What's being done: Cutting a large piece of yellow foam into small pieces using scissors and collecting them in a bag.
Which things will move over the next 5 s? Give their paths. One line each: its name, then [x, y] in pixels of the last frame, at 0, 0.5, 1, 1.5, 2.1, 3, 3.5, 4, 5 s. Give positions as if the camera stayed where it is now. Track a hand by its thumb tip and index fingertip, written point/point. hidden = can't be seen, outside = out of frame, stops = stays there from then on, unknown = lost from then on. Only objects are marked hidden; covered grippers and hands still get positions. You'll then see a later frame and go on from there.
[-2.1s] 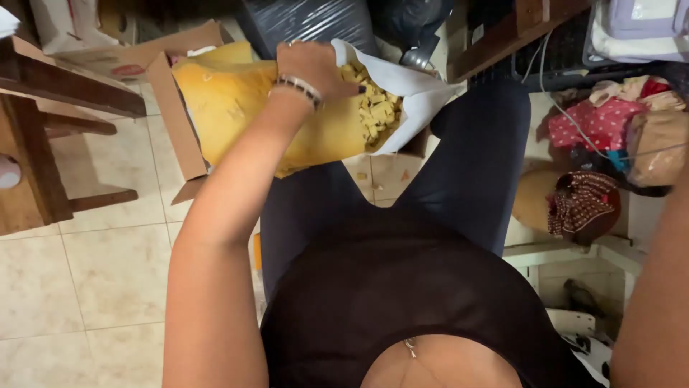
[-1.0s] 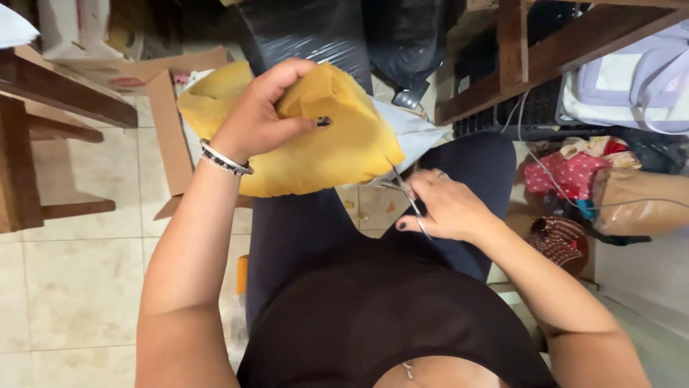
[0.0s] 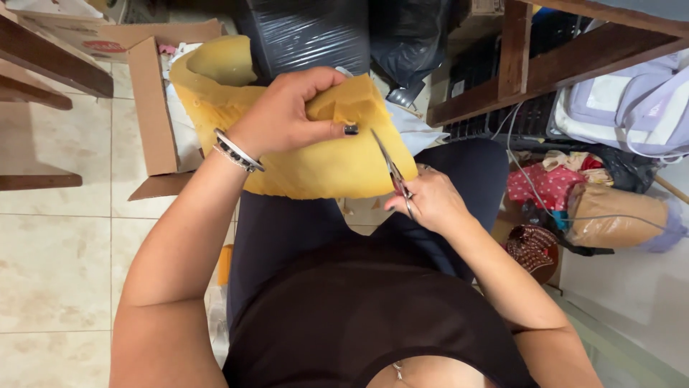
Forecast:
large yellow foam sheet: [296, 151] [273, 147] [278, 140] [270, 130] [304, 158] [239, 94] [215, 83] [232, 96] [232, 96]
metal scissors: [396, 176] [395, 168] [393, 172] [394, 174] [405, 173] [431, 169] [430, 161] [381, 162] [370, 163]
yellow foam strip: hidden hidden hidden hidden [439, 149] [301, 42] [292, 61] [337, 123] [349, 144]
left hand: [349, 129]/[354, 99] [363, 134]/[369, 108] [366, 146]/[371, 125] [372, 164]/[395, 125] [409, 134]/[413, 136] [258, 66]/[272, 43] [255, 87]/[261, 66] [312, 154]/[313, 135] [354, 156]/[343, 133]
right hand: [385, 206]/[401, 197] [379, 196]/[406, 187] [378, 201]/[402, 189] [381, 195]/[408, 184] [390, 195]/[421, 192] [420, 191]/[414, 198] [419, 179]/[411, 196] [379, 182]/[374, 200] [363, 174]/[374, 196]

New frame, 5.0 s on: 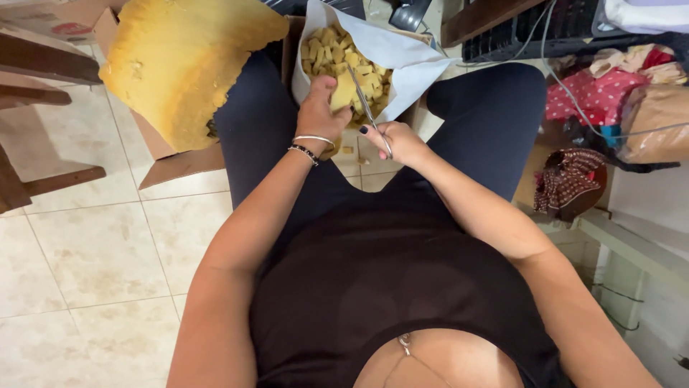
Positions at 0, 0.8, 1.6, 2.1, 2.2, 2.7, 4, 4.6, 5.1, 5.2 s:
left hand: [351, 108]/[334, 82] [347, 117]/[345, 92] [334, 109]/[343, 91] [348, 106]/[338, 92] [348, 102]/[336, 89] [349, 118]/[339, 95] [340, 107]/[338, 90] [340, 111]/[334, 88] stops
right hand: [362, 127]/[379, 150] [375, 133]/[399, 147] [378, 140]/[408, 149] [370, 131]/[390, 152] [369, 131]/[391, 154] [364, 132]/[390, 151] [374, 136]/[394, 157] [374, 129]/[399, 152] [366, 134]/[396, 155] [368, 133]/[398, 153]

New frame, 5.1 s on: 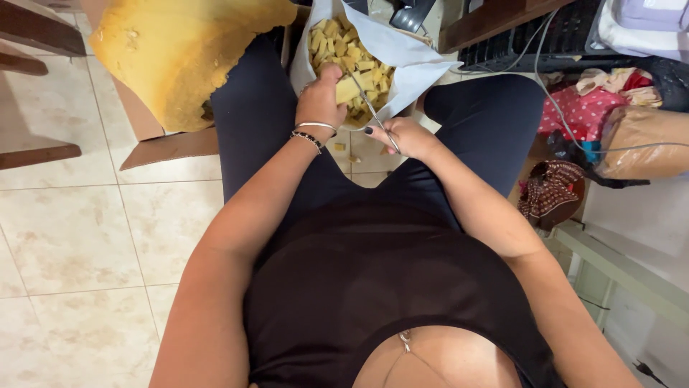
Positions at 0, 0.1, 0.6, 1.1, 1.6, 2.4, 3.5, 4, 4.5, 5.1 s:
left hand: [339, 102]/[338, 75] [337, 103]/[336, 75] [343, 102]/[344, 77] [338, 99]/[335, 69] [339, 102]/[341, 77] [340, 101]/[339, 77] [346, 88]/[340, 77] [342, 87]/[335, 75] [348, 92]/[342, 81] [346, 92]/[339, 82]
right hand: [365, 127]/[393, 152] [367, 127]/[395, 149] [367, 127]/[386, 153] [371, 126]/[386, 154] [364, 129]/[387, 148] [365, 128]/[387, 150] [363, 130]/[374, 152] [361, 127]/[381, 150] [358, 131]/[371, 149] [360, 132]/[372, 153]

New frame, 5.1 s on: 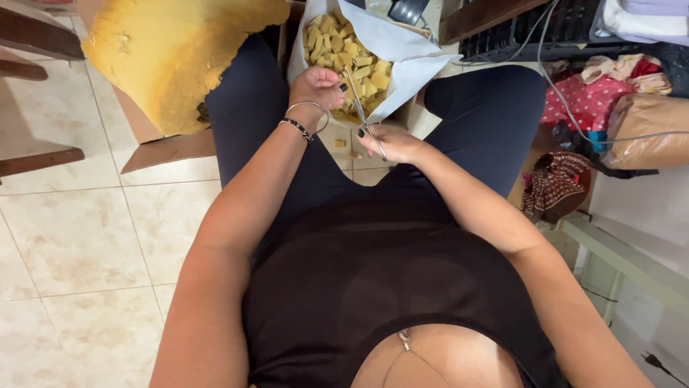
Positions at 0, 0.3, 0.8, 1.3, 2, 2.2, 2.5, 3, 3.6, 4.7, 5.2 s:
large yellow foam sheet: [172, 51] [172, 51] [172, 51] [200, 26] [218, 83] [222, 96] [199, 93] [209, 95] [207, 92] [199, 89] [186, 80]
metal scissors: [360, 111] [361, 109] [386, 95] [375, 106] [353, 125] [348, 129] [335, 131] [338, 141] [332, 131] stops
left hand: [343, 90]/[336, 80] [336, 86]/[329, 80] [309, 45]/[306, 25] outside [232, 68]/[216, 31] [236, 83]/[222, 44] [226, 118]/[198, 52] [237, 113]/[215, 67] [249, 108]/[227, 61] [264, 113]/[251, 73] [267, 101]/[264, 82]
right hand: [358, 131]/[371, 151] [356, 126]/[376, 148] [376, 106]/[381, 137] [367, 129]/[375, 130] [350, 167]/[368, 133] [344, 168]/[361, 133] [340, 167]/[366, 144] [344, 172]/[372, 159] [332, 164]/[364, 143] [329, 163]/[361, 148] [324, 175]/[350, 137]

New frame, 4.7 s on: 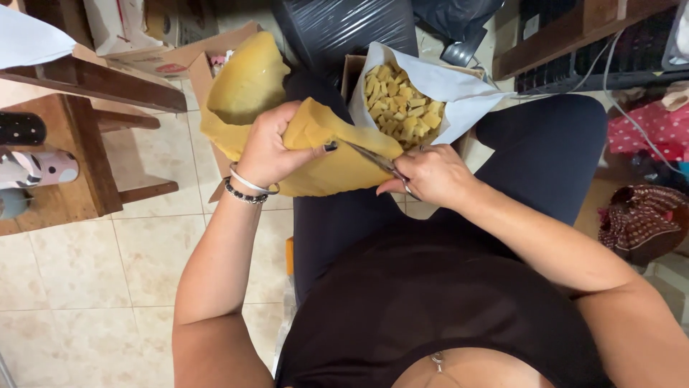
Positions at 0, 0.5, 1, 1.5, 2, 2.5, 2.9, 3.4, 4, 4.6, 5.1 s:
large yellow foam sheet: [280, 131] [273, 126] [272, 128] [273, 126] [279, 127] [291, 125] [259, 81] [233, 80] [223, 116] stops
metal scissors: [385, 165] [385, 161] [382, 165] [386, 156] [402, 157] [410, 149] [421, 147] [461, 131] [460, 138] [420, 129] [413, 133]
yellow foam strip: hidden hidden hidden [377, 132] [395, 132] [425, 118] [405, 35] [300, 36] [245, 85] [396, 123] [392, 121]
left hand: [328, 149]/[319, 118] [332, 139]/[330, 124] [331, 145]/[329, 130] [349, 145]/[341, 128] [380, 141]/[379, 131] [400, 117]/[425, 119] [373, 58]/[380, 35] [281, 83]/[282, 63] [254, 125]/[259, 112] [382, 161]/[387, 153] [386, 141]/[379, 118]
right hand: [382, 192]/[413, 178] [378, 202]/[402, 169] [379, 190]/[410, 179] [382, 186]/[410, 166] [390, 177]/[423, 159] [395, 173]/[430, 156] [417, 169]/[432, 165] [449, 156]/[451, 158] [445, 161]/[447, 172] [413, 144]/[417, 164] [409, 149]/[427, 176]

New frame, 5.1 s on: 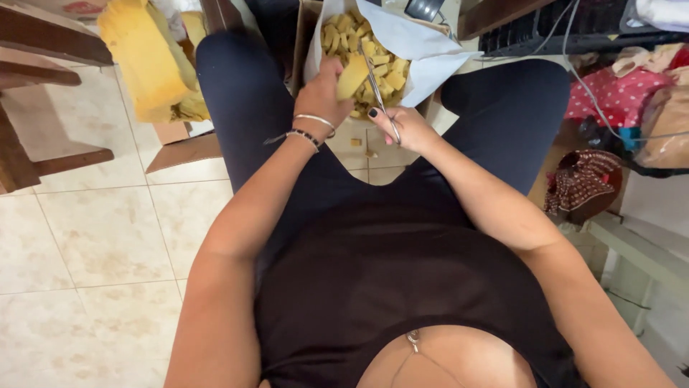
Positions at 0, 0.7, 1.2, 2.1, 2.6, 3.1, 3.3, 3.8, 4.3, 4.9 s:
metal scissors: [376, 92] [377, 100] [376, 97] [378, 101] [376, 98] [375, 98] [374, 103] [374, 105] [371, 106] [378, 101]
left hand: [346, 100]/[338, 73] [324, 68]/[345, 58] [323, 76]/[344, 60] [337, 83]/[338, 57] [352, 89]/[343, 65] [352, 92]/[346, 66] [345, 89]/[349, 64] [339, 88]/[340, 58] [344, 88]/[346, 25] [331, 88]/[328, 69]
right hand: [371, 110]/[390, 141] [372, 120]/[383, 139] [371, 118]/[390, 141] [374, 115]/[385, 144] [374, 113]/[387, 141] [371, 117]/[387, 142] [371, 121]/[382, 145] [370, 123]/[384, 149] [366, 126]/[385, 145] [374, 115]/[388, 144]

